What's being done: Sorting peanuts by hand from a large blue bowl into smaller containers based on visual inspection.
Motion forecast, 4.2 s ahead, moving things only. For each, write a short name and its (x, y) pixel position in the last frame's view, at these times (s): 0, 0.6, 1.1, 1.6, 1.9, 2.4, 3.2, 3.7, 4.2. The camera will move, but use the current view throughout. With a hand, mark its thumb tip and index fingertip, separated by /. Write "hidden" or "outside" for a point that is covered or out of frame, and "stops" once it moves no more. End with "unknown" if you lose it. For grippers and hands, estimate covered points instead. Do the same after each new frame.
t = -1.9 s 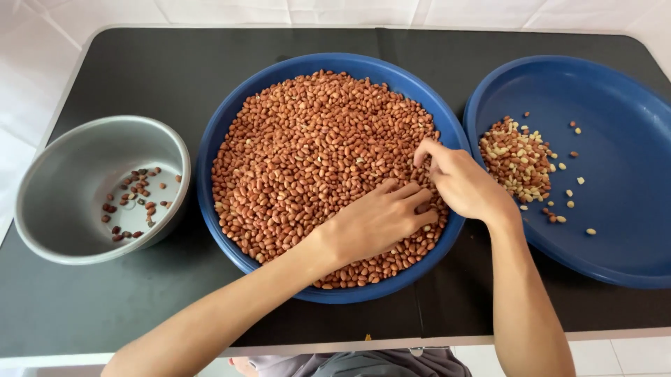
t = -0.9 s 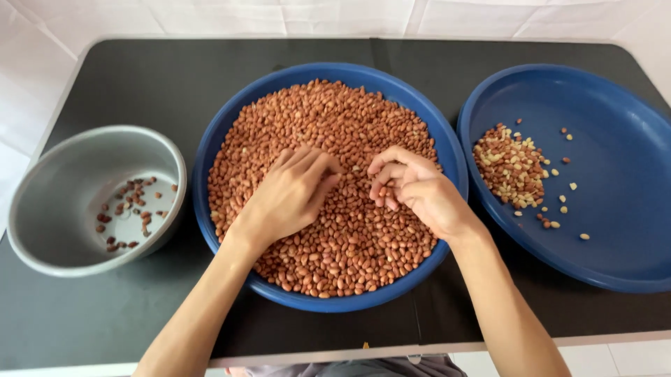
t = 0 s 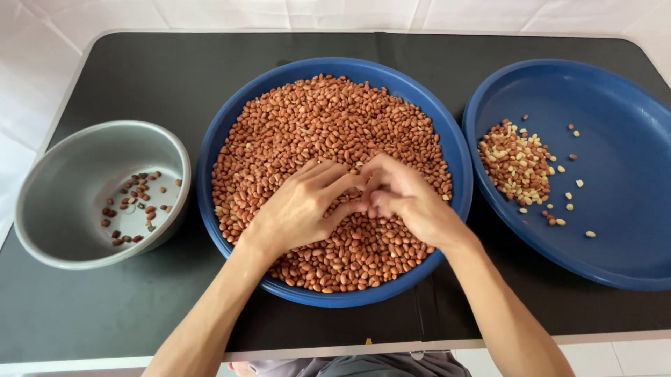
left hand: (364, 206)/(362, 192) (405, 262)/(412, 246) (375, 225)/(398, 210) (348, 149)/(353, 129) (338, 146)/(331, 121) (337, 170)/(329, 146) (342, 196)/(350, 186) (393, 262)/(406, 230) (337, 207)/(347, 188)
right hand: (377, 198)/(353, 180) (438, 133)/(449, 120) (412, 153)/(426, 134) (403, 167)/(397, 157) (377, 196)/(372, 176) (378, 207)/(355, 196) (400, 173)/(378, 179) (386, 169)/(386, 150) (386, 193)/(371, 169)

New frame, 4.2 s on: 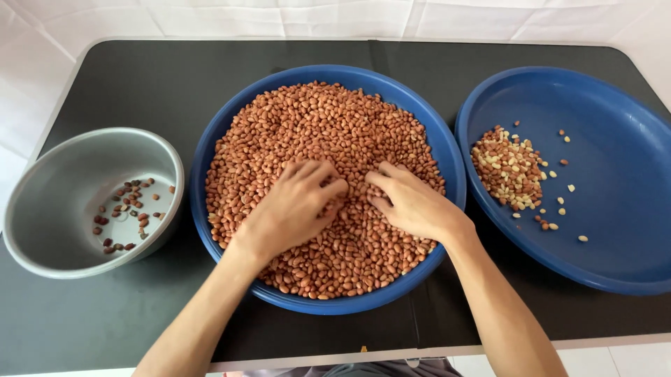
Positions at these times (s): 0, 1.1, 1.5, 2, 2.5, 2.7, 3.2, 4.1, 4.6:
left hand: (331, 213)/(341, 194) (311, 170)/(313, 139) (293, 157)/(274, 126) (279, 162)/(296, 111) (289, 164)/(309, 116) (302, 158)/(320, 146) (308, 170)/(329, 170) (301, 173)/(322, 161) (314, 194)/(322, 188)
right hand: (380, 199)/(364, 175) (379, 192)/(362, 204) (382, 175)/(361, 176) (379, 184)/(363, 155) (388, 187)/(365, 177) (382, 183)/(360, 181) (370, 178)/(353, 171) (382, 185)/(386, 176) (370, 202)/(359, 193)

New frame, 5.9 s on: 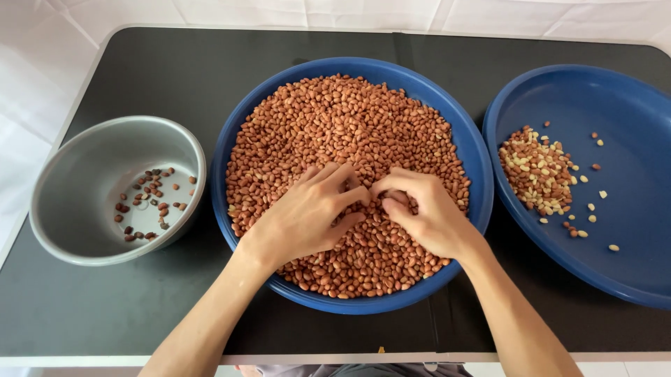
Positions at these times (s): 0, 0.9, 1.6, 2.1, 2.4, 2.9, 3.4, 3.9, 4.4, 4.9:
handful of red peanuts: hidden hidden hidden hidden hidden hidden hidden (336, 101) (372, 173) hidden
left hand: (355, 219)/(366, 204) (362, 211)/(362, 210) (412, 264)/(424, 251) (344, 193)/(353, 173) (313, 174)/(323, 162) (297, 151)/(314, 159) (311, 148)/(294, 123) (326, 167)/(318, 143) (310, 148)/(315, 142) (326, 167)/(352, 158)
right hand: (387, 204)/(367, 205) (487, 150)/(486, 150) (446, 181)/(428, 160) (413, 193)/(387, 169) (401, 197)/(371, 186) (437, 178)/(392, 168) (391, 153)/(370, 144) (326, 92)/(315, 92) (365, 154)/(343, 157) (411, 159)/(379, 159)

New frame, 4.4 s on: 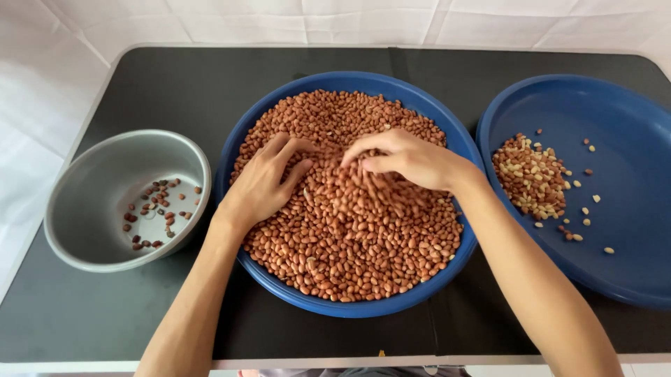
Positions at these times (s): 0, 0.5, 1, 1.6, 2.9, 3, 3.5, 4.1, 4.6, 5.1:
left hand: (310, 158)/(315, 152) (325, 175)/(350, 167) (355, 203)/(357, 199) (334, 185)/(338, 184) (336, 190)/(348, 189) (332, 190)/(348, 189) (340, 192)/(354, 187) (367, 207)/(380, 202) (365, 208)/(375, 207) (348, 200)/(365, 202)
right hand: (362, 162)/(342, 165) (406, 166)/(376, 167) (414, 177)/(391, 172) (396, 188)/(381, 194) (391, 185)/(381, 189) (399, 183)/(384, 190) (397, 200)/(380, 200) (379, 192)/(371, 193) (397, 207)/(390, 201) (419, 243)/(427, 252)

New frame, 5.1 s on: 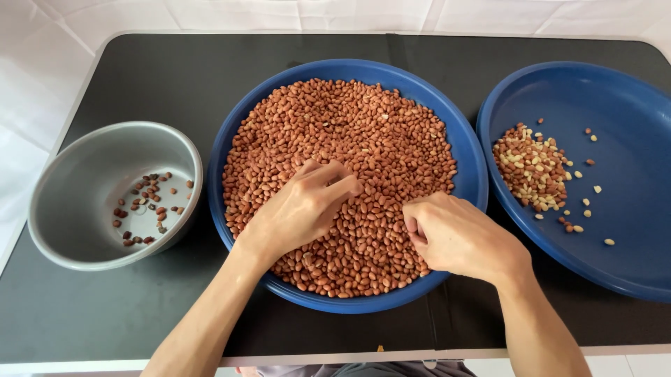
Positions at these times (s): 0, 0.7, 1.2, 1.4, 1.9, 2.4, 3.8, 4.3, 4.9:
brown peanut: hidden hidden hidden hidden hidden hidden (153, 165) (186, 193) (186, 193)
left hand: (345, 194)/(363, 196) (367, 203)/(379, 196) (360, 202)/(377, 184) (358, 197)/(373, 186) (296, 149)/(304, 149) (296, 154)/(308, 151) (144, 175)/(168, 167) (291, 251)/(305, 235) (295, 244)/(309, 236)
right hand: (418, 237)/(426, 246) (377, 200)/(382, 203) (385, 195)/(394, 210) (378, 205)/(383, 214) (307, 281)/(263, 269) (336, 248)/(314, 238) (382, 186)/(366, 164) stops

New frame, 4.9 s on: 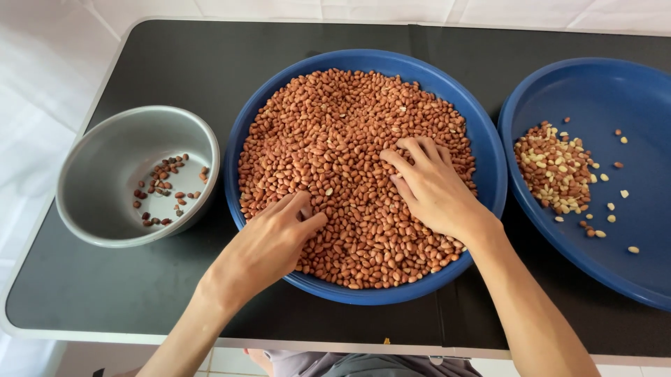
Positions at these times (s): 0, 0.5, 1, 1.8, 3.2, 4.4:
left hand: (307, 232)/(321, 226) (297, 233)/(301, 222) (297, 206)/(306, 203) (293, 162)/(307, 149) (344, 152)/(359, 136) (253, 195)/(264, 183)

